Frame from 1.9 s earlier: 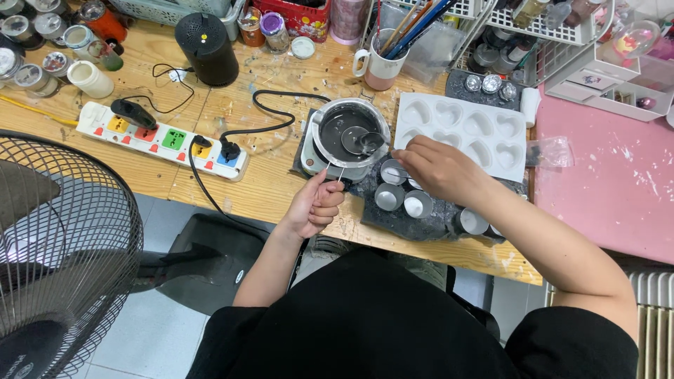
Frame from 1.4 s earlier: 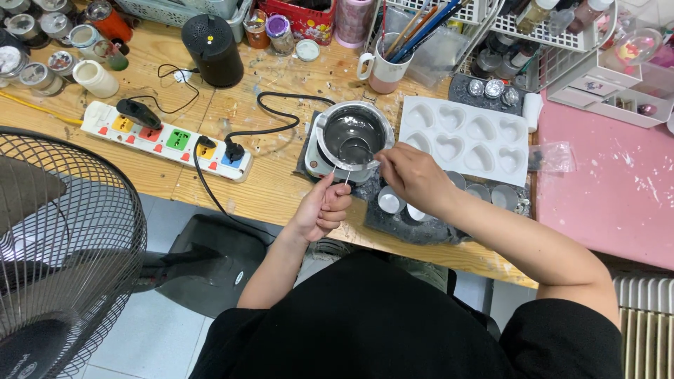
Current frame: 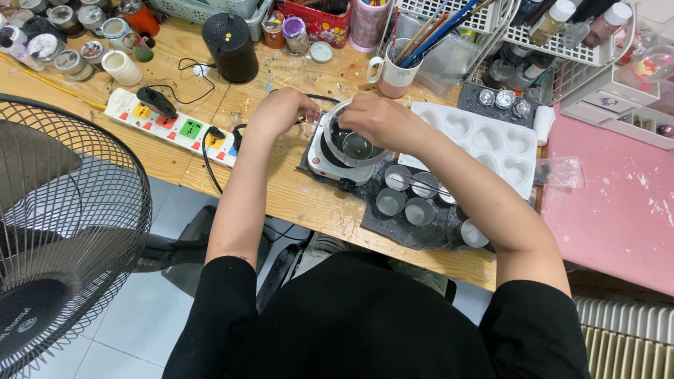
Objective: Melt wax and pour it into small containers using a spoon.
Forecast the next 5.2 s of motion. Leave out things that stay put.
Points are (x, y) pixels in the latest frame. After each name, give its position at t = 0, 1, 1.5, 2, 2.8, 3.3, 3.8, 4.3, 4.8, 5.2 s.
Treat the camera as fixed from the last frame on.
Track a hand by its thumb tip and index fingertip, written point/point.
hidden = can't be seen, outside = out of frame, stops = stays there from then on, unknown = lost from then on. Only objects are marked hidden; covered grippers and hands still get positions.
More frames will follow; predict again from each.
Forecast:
metal spoon: (339, 128) (349, 140) (347, 141) (381, 148) (399, 117) (403, 121) (398, 124) (398, 132) (398, 111) (400, 115)
small round metal tin: (357, 146) (360, 129) (363, 129) (363, 134) (360, 130) stops
left hand: (305, 114)/(315, 114) (301, 124)/(317, 121) (304, 124)/(318, 123) (304, 136)/(315, 135) (363, 184)/(372, 196) (373, 177)/(383, 195) (374, 177)/(386, 195) (374, 177)/(386, 194) (373, 175)/(384, 193) (364, 177)/(369, 195)
right hand: (348, 127)/(347, 122) (377, 154)/(361, 154) (381, 154)/(358, 153) (418, 165)/(393, 162) (414, 131)/(412, 124) (420, 148)/(418, 139) (421, 154)/(414, 145) (424, 152)/(416, 144) (420, 134)/(418, 130) (433, 121)/(427, 119)

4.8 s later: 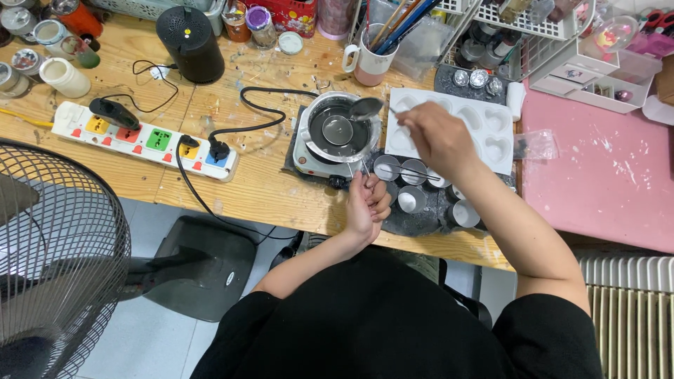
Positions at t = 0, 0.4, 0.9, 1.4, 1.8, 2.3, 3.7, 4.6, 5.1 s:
left hand: (357, 170)/(370, 187) (348, 173)/(356, 191) (311, 160)/(319, 178) (300, 157)/(301, 174) (301, 160)/(299, 176) (302, 159)/(297, 175) (306, 161)/(303, 177) (303, 162)/(298, 177) (301, 160)/(297, 176)
right hand: (404, 125)/(401, 121) (414, 109)/(408, 108) (385, 108)/(389, 85) (375, 149)/(371, 141) (375, 148)/(371, 143) (373, 147)/(368, 142) (369, 153)/(367, 142) stops

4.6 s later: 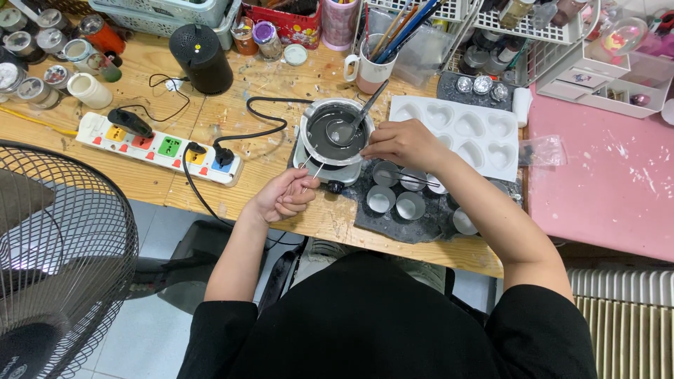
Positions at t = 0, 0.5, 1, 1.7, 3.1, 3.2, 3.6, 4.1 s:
metal spoon: (362, 113) (362, 113) (362, 113) (362, 113) (375, 131) (386, 127) (390, 133) (384, 137)
left hand: (305, 170)/(300, 184) (303, 168)/(299, 184) (306, 170)/(301, 185) (321, 176)/(321, 193) (333, 178)/(337, 195) stops
right hand: (369, 161)/(364, 155) (368, 159)/(363, 154) (367, 152)/(367, 147) (357, 98)/(364, 100) (405, 158)/(395, 149) (419, 154)/(405, 144) (414, 159)/(406, 151) (407, 166)/(401, 159)

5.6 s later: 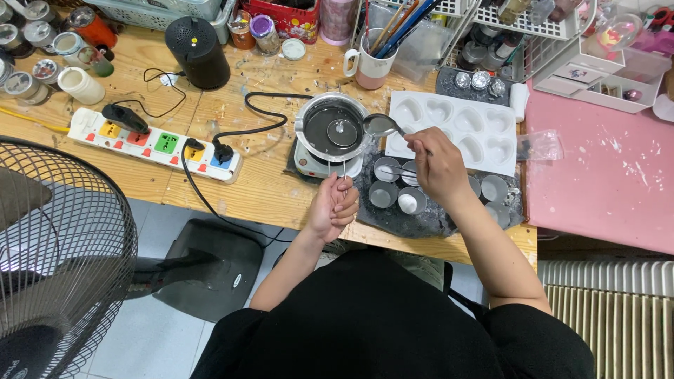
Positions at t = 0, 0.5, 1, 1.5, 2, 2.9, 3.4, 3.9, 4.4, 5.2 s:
metal spoon: (395, 125) (395, 125) (385, 134) (359, 152) (378, 131) (356, 141) (370, 93) (347, 116) (350, 115) (346, 130)
small round metal tin: (341, 133) (341, 133) (341, 133) (341, 133) (341, 133) (341, 133) (341, 133) (341, 133) (337, 132) (322, 142)
left hand: (335, 172)/(341, 189) (335, 172)/(341, 190) (337, 171)/(343, 189) (337, 172)/(343, 189) (338, 173)/(343, 190) (337, 172)/(343, 189) (310, 162)/(315, 182) (308, 163)/(313, 184) (311, 165)/(314, 186) (331, 171)/(351, 190)
right hand: (414, 140)/(409, 139) (418, 140)/(409, 137) (399, 166)/(394, 157) (379, 179)/(372, 165) (394, 165)/(389, 152) (380, 165)/(371, 153) (399, 115)/(390, 105) (370, 131)/(350, 120) (378, 124)/(358, 120) (343, 96)/(352, 100)

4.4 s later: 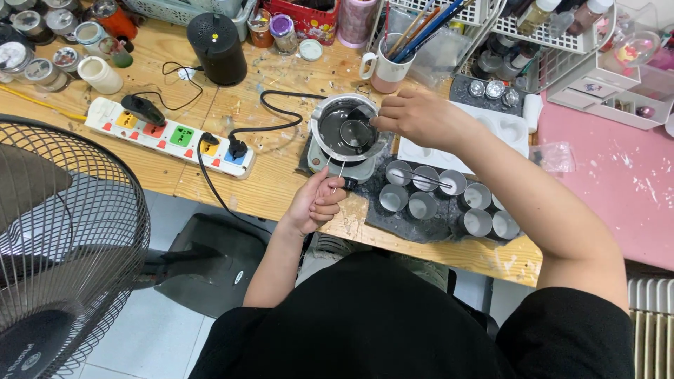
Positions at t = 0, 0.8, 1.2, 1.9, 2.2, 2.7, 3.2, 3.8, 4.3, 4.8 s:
metal spoon: (369, 118) (363, 132) (346, 112) (337, 136) (359, 150) (375, 138) (377, 124) (378, 137) (377, 117) (353, 142)
small round metal tin: (355, 134) (339, 143) (346, 145) (346, 124) (356, 130) (337, 132) (338, 127) (339, 140) (337, 140) (343, 141)
left hand: (326, 165)/(328, 186) (346, 172)/(364, 192) (337, 170)/(348, 192) (323, 166)/(328, 188) (323, 166)/(329, 188) (339, 172)/(353, 194) (345, 174)/(357, 195) stops
right hand: (396, 128)/(376, 123) (363, 99)/(371, 103) (345, 94)/(349, 93) (361, 155)/(346, 153) (389, 166)/(371, 164) (386, 129)/(382, 133) (389, 123)/(388, 122) (390, 119)/(384, 129) (393, 125)/(390, 124) (361, 158)/(358, 147)

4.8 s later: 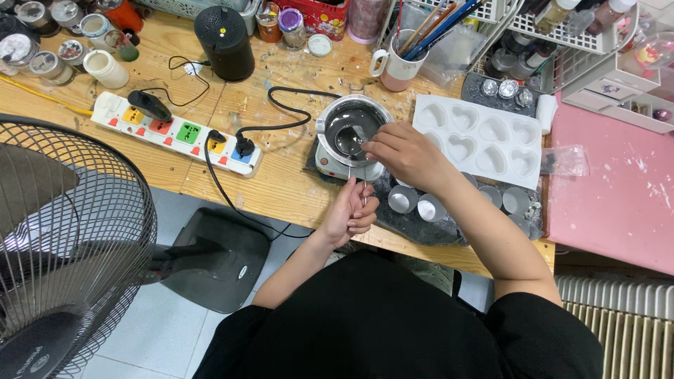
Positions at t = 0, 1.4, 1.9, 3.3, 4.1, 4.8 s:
metal spoon: (361, 141) (387, 152) (378, 144) (387, 128) (389, 137) (360, 135)
right hand: (369, 158)/(366, 147) (405, 174)/(401, 167) (385, 168)/(381, 154) (407, 136)/(401, 133) (411, 125)/(400, 132) (379, 157)/(369, 142)

